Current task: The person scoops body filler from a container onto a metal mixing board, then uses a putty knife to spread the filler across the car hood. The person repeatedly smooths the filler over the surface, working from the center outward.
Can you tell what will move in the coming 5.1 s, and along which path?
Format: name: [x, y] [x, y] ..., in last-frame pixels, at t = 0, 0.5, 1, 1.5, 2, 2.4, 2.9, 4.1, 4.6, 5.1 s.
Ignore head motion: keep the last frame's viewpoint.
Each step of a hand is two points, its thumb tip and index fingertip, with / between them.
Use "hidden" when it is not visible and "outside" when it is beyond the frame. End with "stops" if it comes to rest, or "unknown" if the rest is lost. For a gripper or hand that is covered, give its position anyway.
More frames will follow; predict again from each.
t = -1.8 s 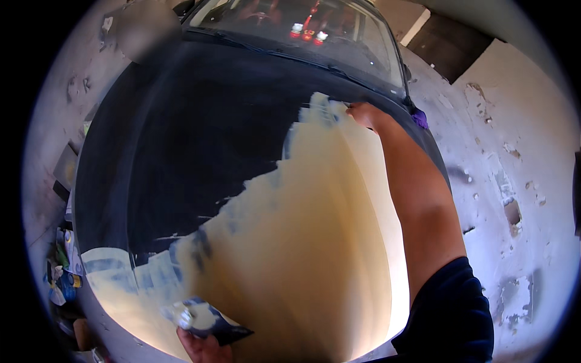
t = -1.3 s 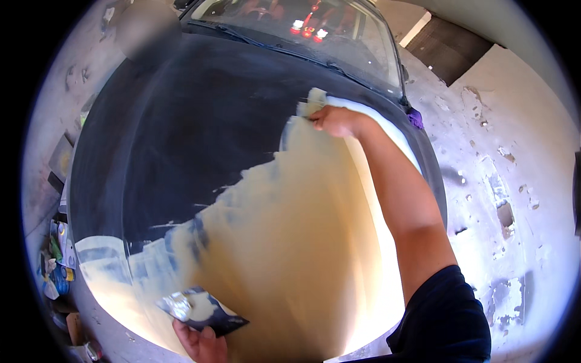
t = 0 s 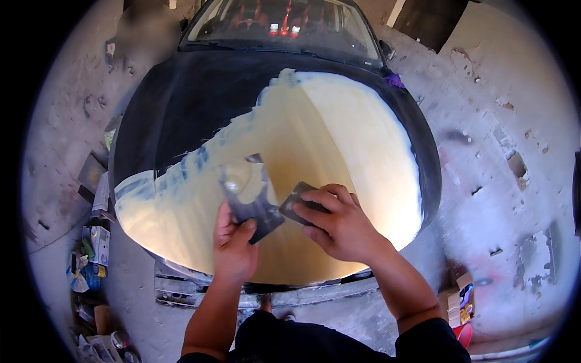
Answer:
metal mixing board with filler: [251, 197] [178, 205] [181, 215] [183, 215] [180, 219] [182, 222] [178, 216] [178, 228] [173, 225] [173, 222]
flat dark putty knife: [301, 203] [321, 83] [302, 70] [288, 72] [283, 97] [279, 87] [306, 70] [309, 94] [301, 70] [288, 76]
left hand: [250, 223]/[235, 188] [181, 221]/[166, 208] [186, 226]/[181, 216] [183, 225]/[181, 215] [183, 233]/[167, 217] [185, 236]/[168, 220] [184, 228]/[170, 217] [179, 241]/[164, 229] [185, 237]/[171, 230] [184, 231]/[171, 224]
right hand: [313, 227]/[304, 206] [318, 87]/[319, 85] [290, 69]/[297, 69] [275, 74]/[282, 75] [283, 98]/[283, 98] [276, 88]/[279, 88] [305, 75]/[308, 74] [311, 93]/[310, 92] [297, 70]/[305, 70] [289, 79]/[289, 78]

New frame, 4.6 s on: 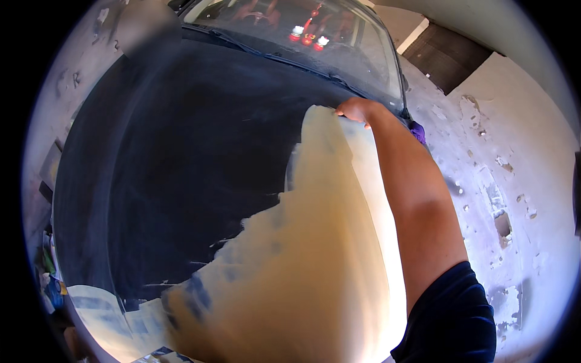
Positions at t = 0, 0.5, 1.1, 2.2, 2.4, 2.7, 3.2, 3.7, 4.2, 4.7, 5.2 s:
flat dark putty knife: [340, 113] [321, 119] [357, 152] [329, 103] [319, 105] [342, 112] [329, 107] [324, 149] [367, 141] [344, 112] [332, 128]
left hand: outside/[163, 359] outside/[163, 357] outside/[153, 348] outside/[167, 358] outside/[169, 358] outside/[169, 359] outside/[168, 359] outside/[153, 349] outside/[154, 348] outside/[165, 360] outside/[157, 354]
right hand: [338, 114]/[344, 114] [325, 125]/[320, 119] [358, 159]/[351, 151] [336, 115]/[333, 108] [325, 115]/[323, 108] [344, 119]/[340, 112] [325, 108]/[325, 107] [330, 159]/[322, 150] [369, 152]/[362, 141] [345, 113]/[348, 114] [338, 134]/[333, 129]

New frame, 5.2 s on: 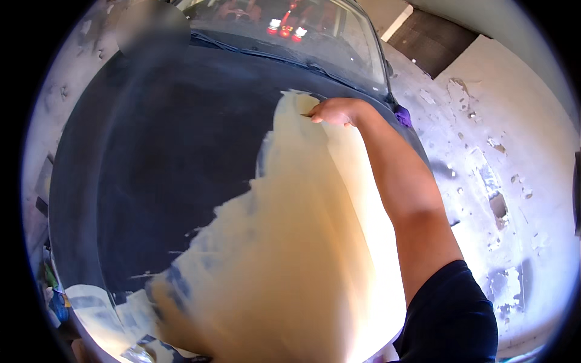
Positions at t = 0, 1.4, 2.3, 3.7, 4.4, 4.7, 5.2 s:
metal mixing board with filler: [159, 351] [136, 301] [230, 362] outside [305, 360] stops
flat dark putty knife: [310, 115] [380, 325] outside outside [370, 361] [374, 355] [376, 351]
left hand: outside/[149, 348] [147, 325]/[140, 315] outside/[214, 356] outside outside/[298, 354] stops
right hand: [315, 121]/[311, 116] [386, 335]/[381, 322] outside outside outside outside/[373, 357] outside/[373, 353]

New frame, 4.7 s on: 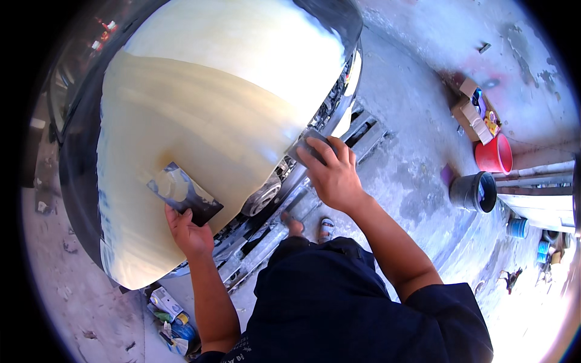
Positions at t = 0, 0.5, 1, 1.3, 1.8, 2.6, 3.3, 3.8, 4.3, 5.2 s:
metal mixing board with filler: [185, 194] [185, 194] [185, 194] [185, 195] [186, 195] [186, 195] [217, 192] [219, 196] [206, 217] [205, 222]
flat dark putty knife: [310, 147] [311, 141] [301, 158] [296, 166] [289, 180] [316, 130] [288, 171] [321, 133] [280, 178] [320, 132]
right hand: [315, 173]/[302, 151] [318, 165]/[305, 146] [312, 180]/[295, 163] [305, 191]/[289, 173] [293, 208]/[282, 184] [324, 155]/[311, 137] [308, 201]/[294, 178] [323, 159]/[319, 133] [281, 205]/[273, 180] [314, 156]/[313, 132]

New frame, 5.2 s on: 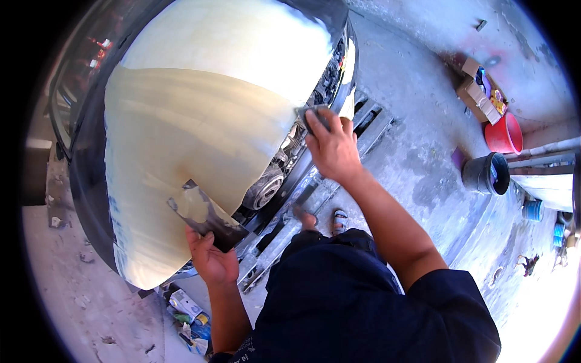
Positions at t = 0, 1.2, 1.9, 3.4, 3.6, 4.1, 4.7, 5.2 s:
metal mixing board with filler: [207, 216] [271, 225] [219, 244] [220, 196] [201, 180] [214, 96] [234, 108] [266, 116]
flat dark putty knife: [313, 120] [275, 179] [213, 210] [342, 137] [313, 187] [267, 126] [261, 82] [286, 56]
left hand: [210, 237]/[194, 209] [261, 243]/[264, 208] [217, 259]/[210, 227] [237, 228]/[209, 188] [223, 212]/[186, 172] [219, 151]/[211, 112] [234, 122]/[220, 83] [259, 134]/[243, 108]
right hand: [310, 145]/[306, 121] [297, 171]/[266, 165] [272, 158]/[277, 171] [353, 133]/[340, 106] [334, 177]/[316, 148] [283, 117]/[270, 96] [272, 71]/[255, 53] [350, 51]/[320, 35]

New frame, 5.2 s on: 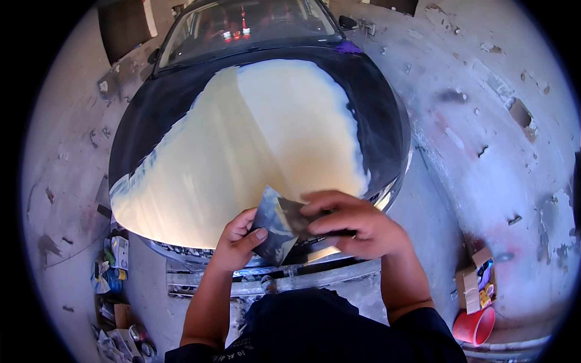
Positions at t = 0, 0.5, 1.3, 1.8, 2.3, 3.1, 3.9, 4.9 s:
metal mixing board with filler: [276, 225] [286, 211] [188, 195] [185, 209] [184, 210] [182, 211] [182, 205] [186, 213]
flat dark putty knife: [298, 218] [339, 177] [300, 104] [259, 61] [250, 64] [242, 67] [244, 87] [238, 78]
left hand: [264, 232]/[269, 209] [280, 224]/[276, 199] [184, 202]/[179, 193] [183, 216]/[176, 207] [193, 226]/[190, 220] [187, 216]/[187, 213] [176, 213]/[171, 207] [183, 224]/[173, 213]
right hand: [335, 233]/[317, 223] [350, 205]/[336, 183] [312, 113]/[296, 100] [262, 64]/[262, 63] [252, 65]/[253, 65] [248, 69]/[248, 71] [251, 86]/[250, 90] [241, 79]/[243, 78]

